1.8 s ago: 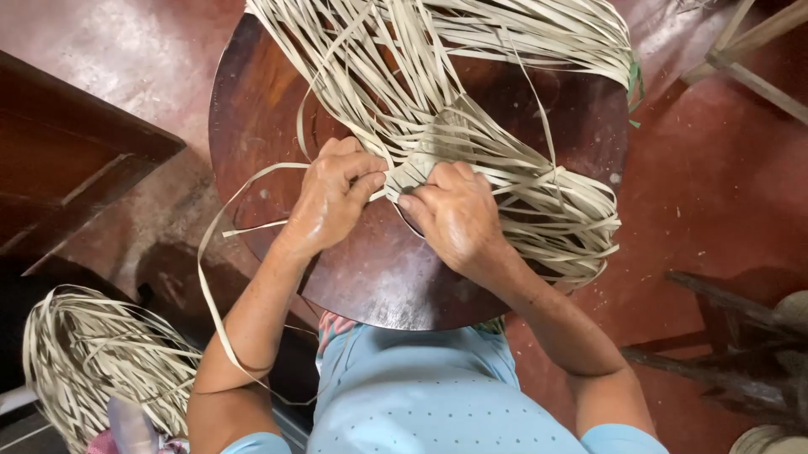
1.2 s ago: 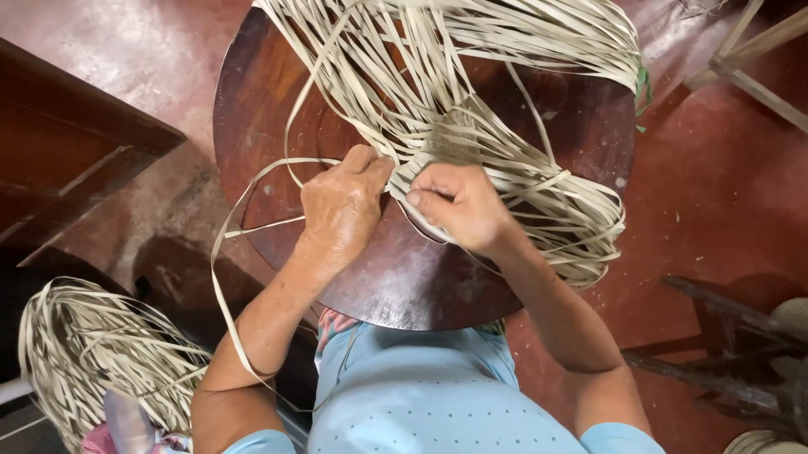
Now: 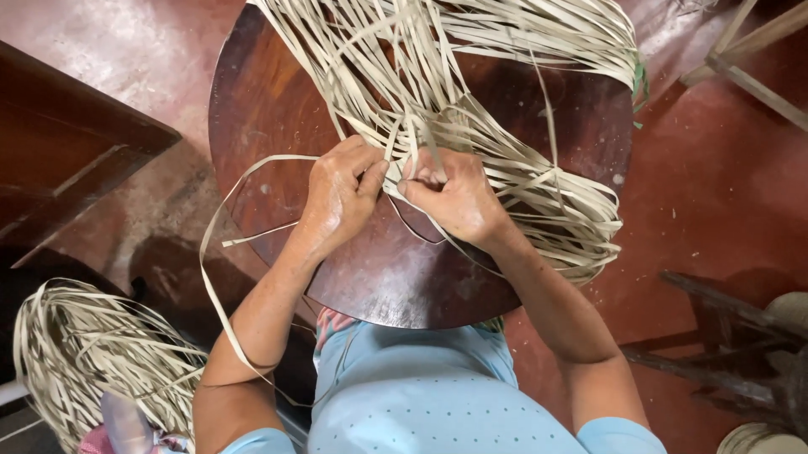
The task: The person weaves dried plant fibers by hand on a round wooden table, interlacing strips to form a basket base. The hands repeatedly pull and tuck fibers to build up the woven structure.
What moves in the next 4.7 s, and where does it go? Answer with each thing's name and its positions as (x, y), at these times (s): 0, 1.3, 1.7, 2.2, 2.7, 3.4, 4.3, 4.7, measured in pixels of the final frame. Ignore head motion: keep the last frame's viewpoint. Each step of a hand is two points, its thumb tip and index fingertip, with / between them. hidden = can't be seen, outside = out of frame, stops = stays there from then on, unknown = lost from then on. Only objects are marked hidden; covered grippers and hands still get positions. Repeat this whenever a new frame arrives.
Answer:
left hand: (384, 164)/(386, 171) (395, 165)/(388, 175) (398, 165)/(391, 177) (403, 165)/(395, 179) (402, 159)/(381, 188) (410, 155)/(403, 151) (411, 155)/(394, 171) (403, 149)/(394, 165)
right hand: (402, 181)/(402, 177) (419, 181)/(423, 185) (413, 188)/(420, 184) (431, 167)/(412, 153) (501, 251)/(435, 202) (417, 164)/(403, 147) (337, 281)/(341, 275) (400, 203)/(410, 180)

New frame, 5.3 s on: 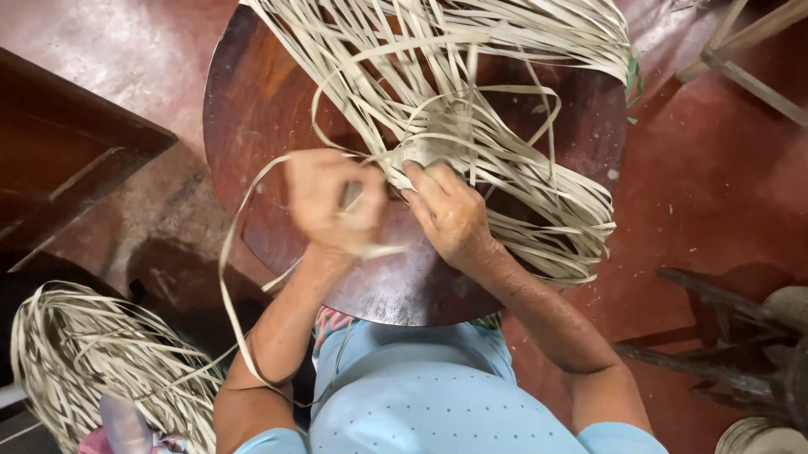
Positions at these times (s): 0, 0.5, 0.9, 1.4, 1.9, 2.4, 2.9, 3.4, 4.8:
left hand: (374, 168)/(370, 178) outside/(18, 171) (387, 170)/(376, 156) (386, 159)/(380, 162) (382, 158)/(376, 162) (380, 155)/(385, 134) (380, 153)/(388, 151) (389, 157)/(389, 158) (393, 162)/(389, 167)
right hand: (408, 190)/(405, 169) (405, 188)/(406, 164) (403, 190)/(401, 167) (406, 194)/(403, 174) (388, 175)/(387, 156) (381, 180)/(368, 173) (412, 162)/(408, 157) (442, 251)/(463, 242) (391, 198)/(396, 178)

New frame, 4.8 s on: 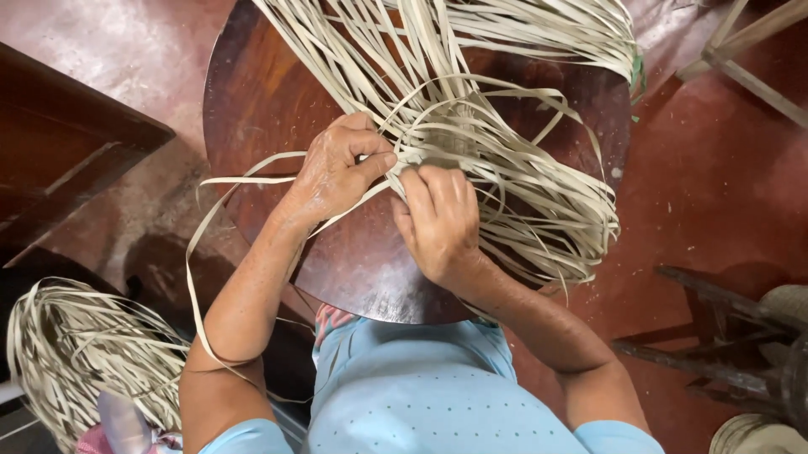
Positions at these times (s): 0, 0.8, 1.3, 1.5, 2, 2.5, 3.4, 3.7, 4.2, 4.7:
partly woven basket base with long pale fiber strips: (439, 135) (445, 139) (442, 126) (436, 118) (435, 113) (439, 126) (439, 133) (439, 136) (442, 141) (441, 144)
left hand: (394, 160)/(391, 165) (392, 153)/(391, 160) (386, 156)/(390, 157) (382, 156)/(390, 155) (384, 148)/(387, 142) (390, 153)/(400, 155) (394, 157)/(399, 153) (395, 164)/(398, 161) stops
right hand: (392, 197)/(398, 176) (410, 283)/(416, 279) (417, 153)/(408, 138) (390, 146)/(391, 127) (394, 134)/(392, 130) (396, 183)/(394, 182) (419, 181)/(416, 174) (416, 176)/(414, 189) (415, 192)/(411, 188) (422, 188)/(416, 183)

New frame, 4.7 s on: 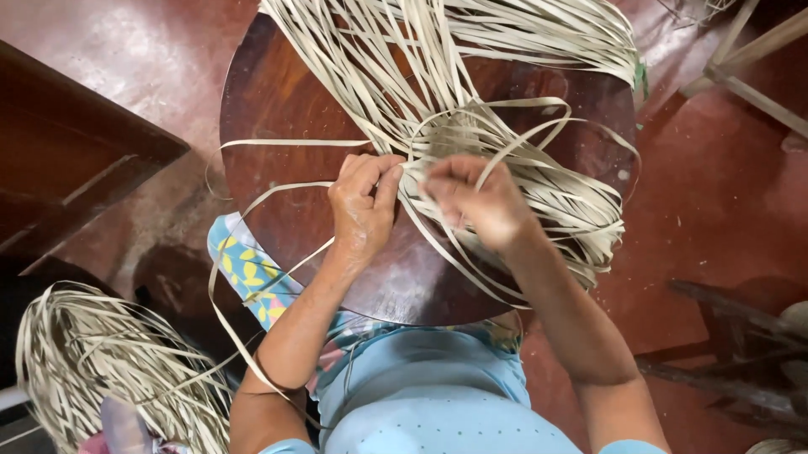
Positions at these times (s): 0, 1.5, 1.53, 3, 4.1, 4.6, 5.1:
left hand: (399, 166)/(405, 163) (397, 154)/(397, 168) (400, 155)/(398, 167) (404, 171)/(403, 177) (398, 163)/(375, 193) (403, 167)/(393, 186) (418, 173)/(410, 169)
right hand: (430, 186)/(424, 182) (414, 206)/(409, 194) (412, 206)/(407, 194) (424, 199)/(424, 205) (518, 67)/(552, 114) (433, 175)/(427, 165) (418, 197)/(408, 199)

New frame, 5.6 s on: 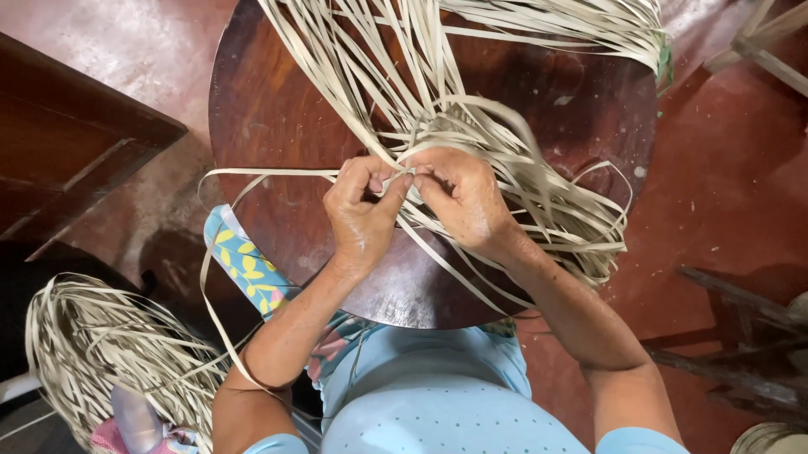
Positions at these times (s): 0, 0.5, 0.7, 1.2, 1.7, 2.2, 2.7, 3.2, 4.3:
left hand: (409, 178)/(394, 170) (405, 164)/(396, 172) (405, 161)/(402, 170) (391, 212)/(402, 188) (395, 242)/(396, 239) (431, 171)/(443, 165) (251, 155)/(219, 124) (382, 173)/(385, 171) (379, 184)/(390, 179)
right hand: (414, 176)/(401, 165) (358, 296)/(348, 269) (396, 251)/(402, 222) (408, 214)/(408, 192) (414, 210)/(409, 188) (417, 216)/(419, 213) (410, 208)/(407, 185) (408, 214)/(404, 193) (407, 209)/(401, 208)

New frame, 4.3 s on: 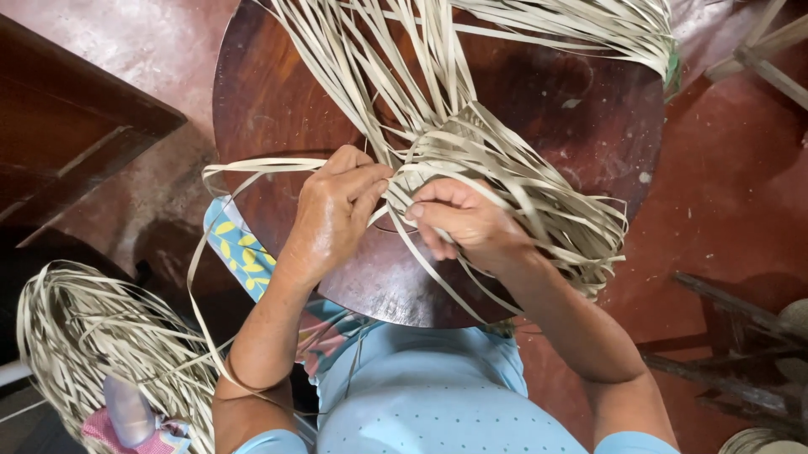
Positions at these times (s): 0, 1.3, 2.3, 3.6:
left hand: (386, 182)/(397, 177) (395, 174)/(391, 185) (396, 174)/(399, 183) (401, 167)/(385, 189)
right hand: (413, 208)/(407, 207) (416, 209)/(411, 215) (433, 175)/(414, 164) (413, 197)/(413, 198)

